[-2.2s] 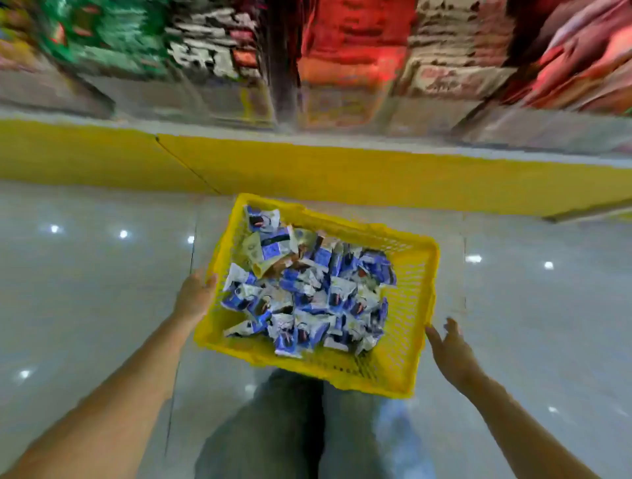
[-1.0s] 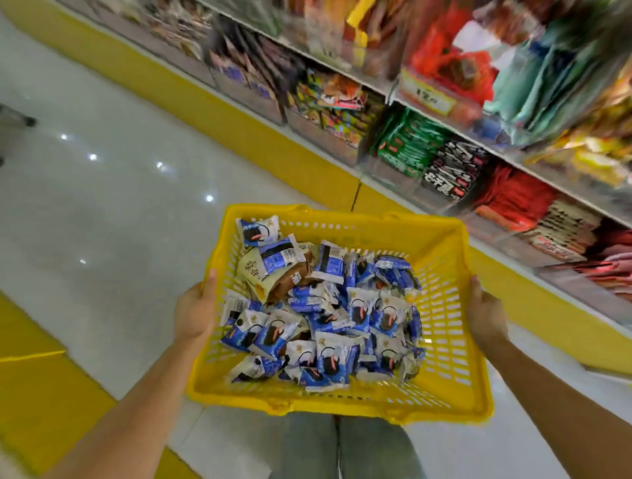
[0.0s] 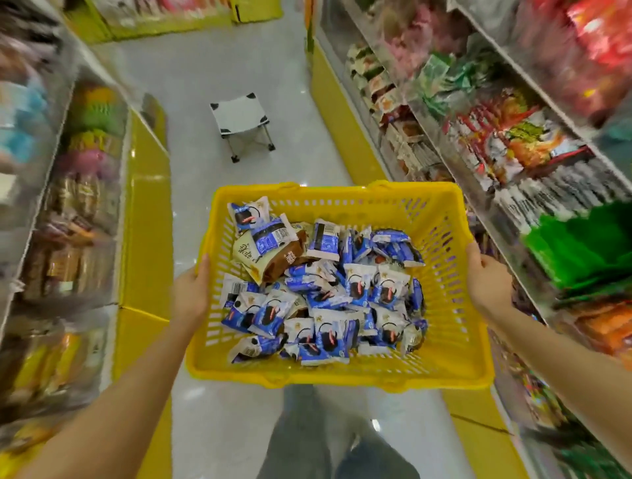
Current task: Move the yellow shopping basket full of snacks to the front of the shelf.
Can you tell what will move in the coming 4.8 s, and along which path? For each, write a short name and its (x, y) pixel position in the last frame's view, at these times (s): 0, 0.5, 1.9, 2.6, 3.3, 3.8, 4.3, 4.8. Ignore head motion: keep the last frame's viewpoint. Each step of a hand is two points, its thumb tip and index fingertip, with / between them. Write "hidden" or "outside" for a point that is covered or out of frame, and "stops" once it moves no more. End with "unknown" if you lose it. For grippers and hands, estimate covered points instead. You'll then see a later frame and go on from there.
yellow shopping basket: (338, 284) (282, 145) (232, 7) (237, 4) (279, 9) (282, 41) (284, 81) (289, 100)
cream and brown snack bag: (268, 254) (226, 138) (202, 4) outside outside (286, 27) (287, 67) (291, 84)
blue and white snack packet: (250, 214) (208, 115) outside outside outside (298, 26) (298, 65) (301, 80)
blue and white snack packet: (272, 235) (228, 127) (207, 4) outside outside (293, 33) (294, 71) (298, 87)
left hand: (204, 253)/(215, 282) (172, 136)/(175, 156) outside/(173, 11) outside outside (276, 15)/(272, 26) (278, 55)/(274, 64) (282, 70)/(276, 77)
right hand: (472, 239)/(465, 276) (380, 93)/(384, 119) outside outside/(277, 20) (319, 16)/(307, 21) (310, 44)/(301, 58) (310, 91)/(302, 98) (315, 113)/(311, 122)

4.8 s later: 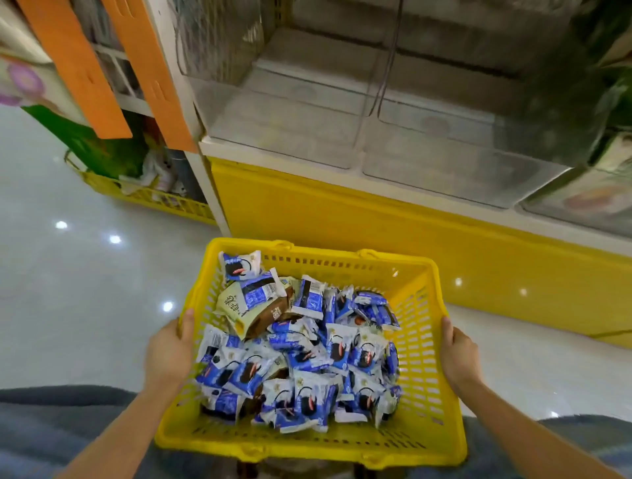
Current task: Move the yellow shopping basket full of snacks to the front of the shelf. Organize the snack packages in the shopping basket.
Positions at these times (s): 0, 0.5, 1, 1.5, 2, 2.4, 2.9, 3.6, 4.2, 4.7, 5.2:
blue and white snack packet: hidden (309, 404) (308, 396) (274, 359) (223, 327) (309, 307) hidden hidden hidden hidden hidden
blue and white snack packet: hidden hidden hidden hidden (302, 364) (360, 314) (372, 312) (372, 312) (372, 312) (372, 312) hidden
blue and white snack packet: hidden hidden hidden hidden hidden hidden (264, 369) (255, 355) (240, 345) (238, 332) (341, 294)
blue and white snack packet: hidden hidden hidden hidden hidden hidden (291, 341) (307, 344) (274, 338) hidden hidden
blue and white snack packet: hidden hidden hidden hidden hidden hidden (276, 398) (276, 398) (276, 398) (280, 396) (377, 299)
left hand: (188, 308)/(190, 339) (205, 329)/(195, 305) (305, 419)/(303, 413) (267, 336)/(272, 341) (226, 315)/(228, 309) (320, 313)/(308, 298) (269, 335)/(272, 325) (260, 360)/(255, 343) (260, 334)/(258, 327) (253, 324)/(246, 312) (345, 298)/(331, 271)
right hand: (447, 318)/(437, 337) (409, 343)/(431, 318) (311, 385)/(319, 389) (361, 325)/(379, 314) (296, 379)/(304, 346) (348, 322)/(362, 309) (299, 343)/(294, 317) (298, 344)/(304, 327) (273, 335)/(271, 327) (272, 392)/(277, 378) (388, 303)/(394, 289)

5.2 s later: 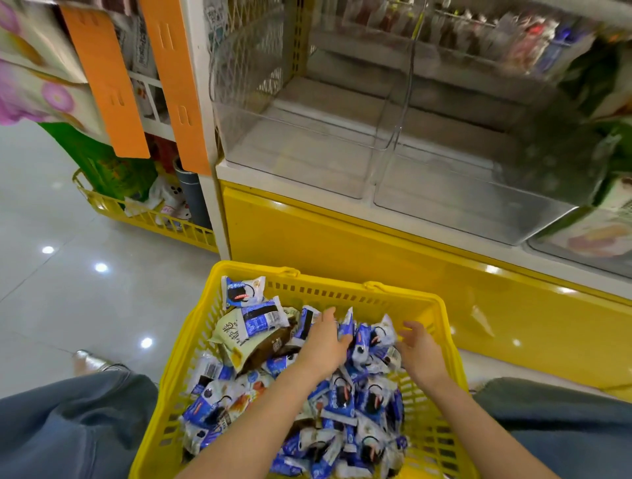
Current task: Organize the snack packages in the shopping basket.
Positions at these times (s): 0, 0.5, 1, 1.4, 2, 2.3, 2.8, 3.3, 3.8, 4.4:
yellow shopping basket: (316, 380) (327, 383) (325, 369) (319, 374) (319, 374) (319, 374) (319, 374) (319, 374) (325, 379) (319, 371)
blue and white snack packet: hidden (282, 364) (286, 360) (213, 342) (136, 341) (143, 342) (300, 345) hidden hidden hidden
blue and white snack packet: hidden hidden hidden hidden (213, 385) (216, 387) (373, 318) (383, 317) stops
blue and white snack packet: hidden (200, 430) (200, 430) (200, 430) (200, 430) (200, 430) (200, 430) (200, 427) (201, 424) (203, 370)
left hand: (352, 331)/(336, 303) (184, 353)/(186, 347) (190, 334)/(189, 342) (192, 326)/(203, 332) (137, 327)/(145, 327) (158, 337)/(151, 334) (306, 353)/(294, 334) (246, 335)/(247, 317) (174, 366)/(175, 382) (236, 371)/(235, 349)
right hand: (395, 339)/(400, 325) (283, 371)/(282, 339) (286, 364)/(290, 353) (218, 346)/(216, 343) (208, 399)/(219, 331) (206, 398)/(218, 361) (359, 322)/(388, 303) (312, 357)/(302, 348) (200, 413)/(211, 412) (211, 354)/(204, 356)

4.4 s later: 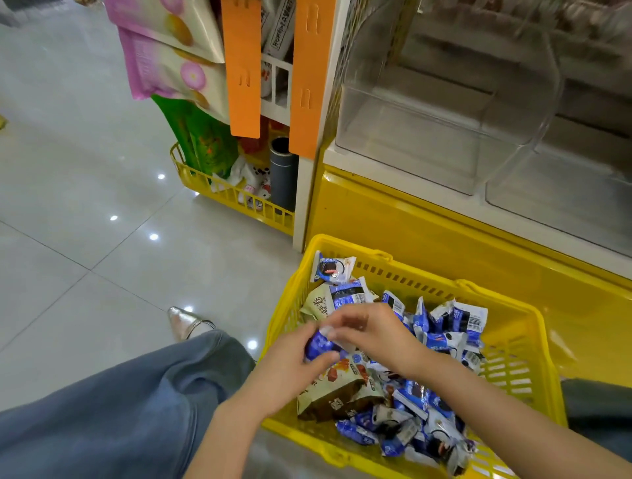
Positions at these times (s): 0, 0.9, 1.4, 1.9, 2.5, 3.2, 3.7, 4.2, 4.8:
blue and white snack packet: (333, 269) (333, 269) (327, 277) (411, 300) (466, 318) stops
blue and white snack packet: (350, 293) (302, 314) (286, 311) (364, 316) (401, 336) stops
blue and white snack packet: hidden hidden hidden hidden hidden (383, 388) (352, 350) (329, 341) hidden
blue and white snack packet: hidden hidden hidden hidden (421, 394) (436, 417) (367, 377) (348, 367) (453, 346)
blue and white snack packet: hidden hidden hidden hidden (361, 432) (361, 432) (361, 432) (358, 425) (481, 365)
left hand: (342, 350)/(338, 328) (319, 308)/(303, 299) (291, 308)/(276, 291) (372, 323)/(352, 299) (406, 370)/(408, 359) (387, 382)/(388, 373) (374, 363)/(361, 344) (352, 350)/(337, 336) (451, 337)/(444, 312)
right hand: (323, 330)/(318, 331) (314, 298)/(308, 300) (323, 278)/(340, 265) (408, 304)/(417, 290) (430, 385)/(423, 374) (435, 385)/(434, 393) (405, 357)/(405, 357) (364, 426)/(360, 421) (504, 369)/(521, 354)

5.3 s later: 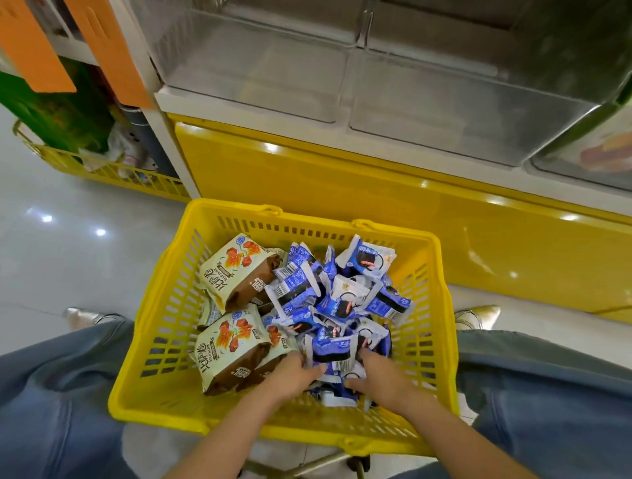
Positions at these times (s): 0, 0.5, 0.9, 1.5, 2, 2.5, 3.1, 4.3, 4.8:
blue and white snack packet: (366, 258) (366, 258) (329, 253) (324, 257) hidden hidden hidden hidden hidden
blue and white snack packet: (332, 351) (332, 360) (297, 358) (289, 341) (332, 257) (319, 264) (319, 264) hidden hidden
blue and white snack packet: hidden hidden hidden (363, 353) (376, 263) (366, 272) (366, 272) hidden hidden
blue and white snack packet: hidden hidden hidden hidden hidden (325, 351) (340, 356) (262, 325) (275, 327)
blue and white snack packet: hidden hidden hidden hidden hidden hidden hidden (335, 383) (346, 349)
left hand: (324, 362)/(309, 366) (334, 347)/(321, 349) (301, 345)/(294, 343) (285, 338)/(280, 325) (329, 256)/(311, 234) (332, 358)/(322, 333) (342, 356)/(324, 349) (265, 314)/(256, 309) (282, 319)/(271, 318)
right hand: (344, 376)/(348, 354) (375, 333)/(385, 342) (351, 253)/(357, 242) (356, 362)/(369, 332) (373, 262)/(382, 244) (363, 366)/(367, 334) (365, 361)/(366, 361) (329, 360)/(338, 356) (344, 357)/(345, 341)

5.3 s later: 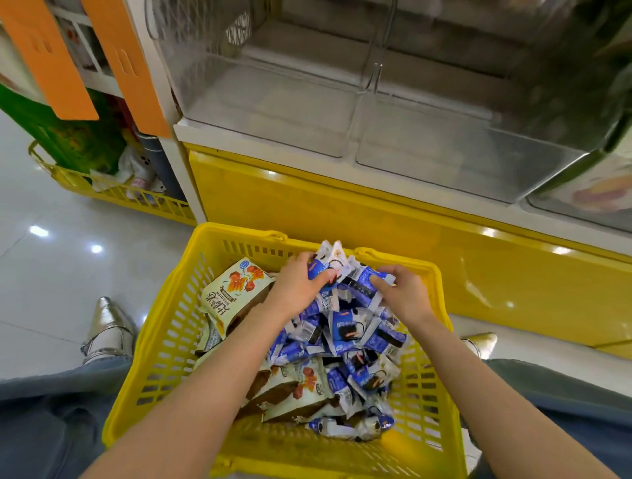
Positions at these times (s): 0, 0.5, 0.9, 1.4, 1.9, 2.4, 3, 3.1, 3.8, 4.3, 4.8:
yellow shopping basket: (301, 354) (301, 354) (301, 354) (301, 354) (301, 354) (318, 337) (309, 330) stops
cream and brown snack bag: (237, 293) (237, 293) (237, 293) (237, 293) (237, 293) (229, 294) (223, 303) (219, 304) (133, 295) (122, 286) (107, 285)
cream and brown snack bag: (247, 385) (247, 385) (247, 385) (247, 385) (247, 385) (247, 385) (247, 385) (247, 385) (247, 385) (223, 367) (192, 382)
blue and white snack packet: (328, 265) (314, 277) (314, 277) hidden hidden hidden hidden hidden hidden hidden hidden
blue and white snack packet: hidden (304, 345) (306, 355) (340, 277) (306, 280) (306, 280) (306, 280) hidden hidden hidden hidden
blue and white snack packet: hidden (339, 378) (347, 390) (394, 293) (347, 283) (347, 283) (347, 283) hidden hidden hidden hidden
left hand: (334, 268)/(316, 250) (309, 349)/(309, 321) (302, 351)/(308, 336) (344, 263)/(338, 257) (280, 267)/(279, 244) (163, 314)/(157, 333) (167, 300)/(164, 313) (166, 300)/(159, 290) (127, 304)/(118, 290) (112, 285)/(102, 282) (99, 282)/(88, 282)
right hand: (371, 273)/(376, 266) (333, 383)/(341, 367) (341, 395)/(343, 391) (401, 285)/(404, 282) (377, 299)/(372, 288) (241, 286)/(262, 264) (227, 301)/(247, 276) (224, 305)/(240, 276) (239, 313)/(248, 306) (228, 368)/(245, 353) (202, 381)/(207, 347)

